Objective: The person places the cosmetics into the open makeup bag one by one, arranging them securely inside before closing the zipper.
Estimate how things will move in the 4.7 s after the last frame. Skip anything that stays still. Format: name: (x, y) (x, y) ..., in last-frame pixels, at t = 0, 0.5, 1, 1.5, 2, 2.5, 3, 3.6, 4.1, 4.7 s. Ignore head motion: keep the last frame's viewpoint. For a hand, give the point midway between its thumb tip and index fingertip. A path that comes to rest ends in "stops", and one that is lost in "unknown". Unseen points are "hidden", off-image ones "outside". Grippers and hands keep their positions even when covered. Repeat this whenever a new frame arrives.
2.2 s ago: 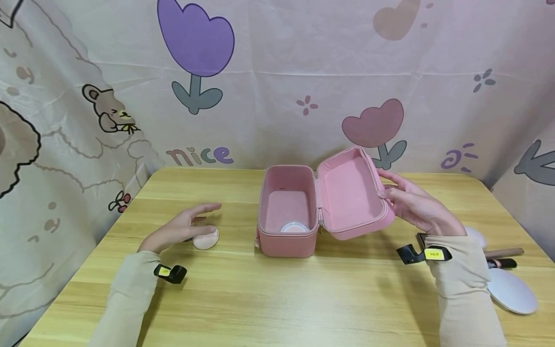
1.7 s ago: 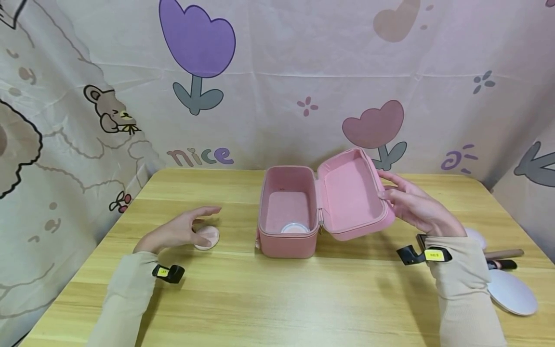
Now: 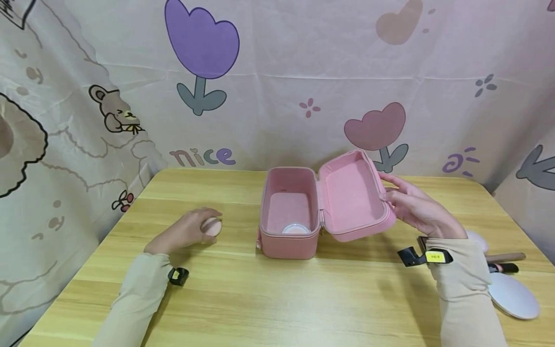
round beige powder puff: (212, 227) (210, 224) (218, 215) (220, 214) (222, 214) (223, 214) (225, 213) (226, 208) (232, 207) (237, 207)
left hand: (211, 229) (208, 225) (209, 207) (215, 212) (217, 212) (218, 213) (220, 212) (222, 208) (227, 207) (233, 207)

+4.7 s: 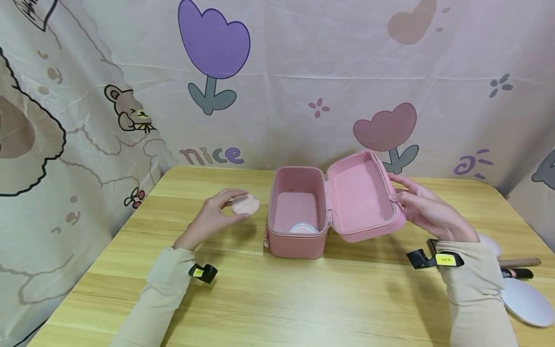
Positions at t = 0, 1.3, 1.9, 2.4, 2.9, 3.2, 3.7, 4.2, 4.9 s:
round beige powder puff: (245, 205) (256, 208) (264, 210) (267, 210) (273, 209) (277, 210) (280, 210) (293, 210) (307, 214)
left hand: (241, 205) (253, 207) (261, 210) (263, 210) (270, 210) (274, 211) (278, 211) (290, 212) (304, 218)

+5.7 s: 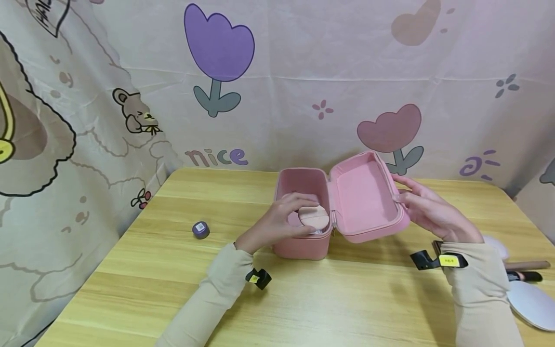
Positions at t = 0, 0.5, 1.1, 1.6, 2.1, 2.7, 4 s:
round beige powder puff: (314, 218) (316, 213) (309, 229) stops
left hand: (312, 221) (313, 218) (313, 226) (313, 224) (313, 219) (295, 210) (229, 194)

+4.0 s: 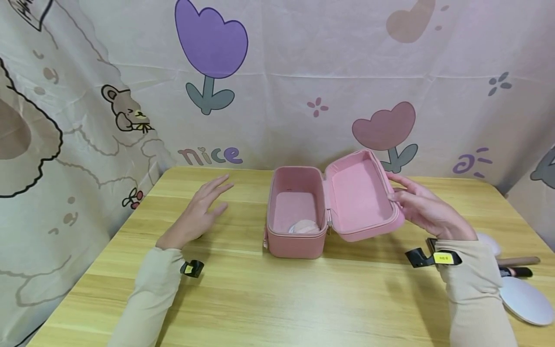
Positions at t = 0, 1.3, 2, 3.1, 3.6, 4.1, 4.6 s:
small purple cosmetic jar: hidden (196, 229) (195, 230) (196, 225) (199, 218) (202, 212) (208, 206)
left hand: (223, 193) (200, 224) (193, 228) (191, 224) (193, 217) (196, 210) (201, 206)

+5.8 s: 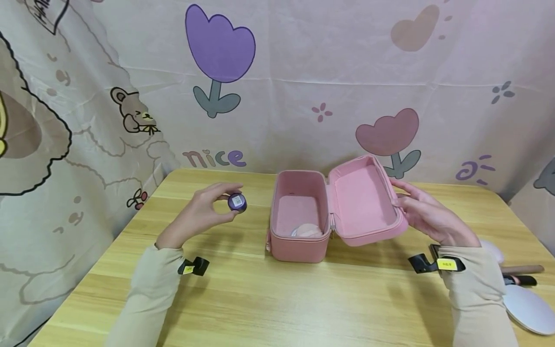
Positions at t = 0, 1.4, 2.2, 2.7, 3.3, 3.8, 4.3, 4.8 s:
small purple cosmetic jar: (237, 202) (261, 200) (280, 207) (292, 210) (301, 214) (308, 215) (309, 218) (310, 214)
left hand: (232, 201) (258, 202) (277, 209) (289, 213) (299, 216) (307, 217) stops

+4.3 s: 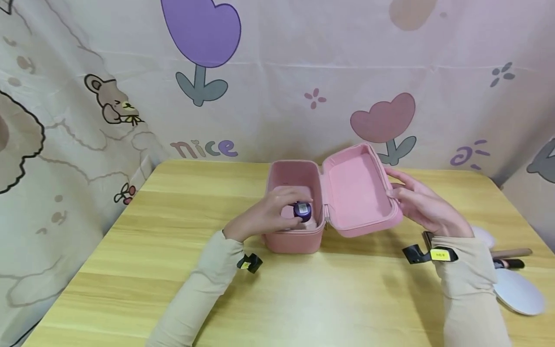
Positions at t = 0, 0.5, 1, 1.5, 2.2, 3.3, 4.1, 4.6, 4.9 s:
small purple cosmetic jar: (303, 211) (304, 207) (304, 210) (308, 213) (310, 222) stops
left hand: (299, 213) (302, 210) (301, 213) (306, 214) (311, 212) (258, 185) (261, 192) stops
right hand: (380, 181) (381, 181) (382, 183) (382, 182) (381, 181) (381, 183) (381, 183) (388, 177) (401, 170)

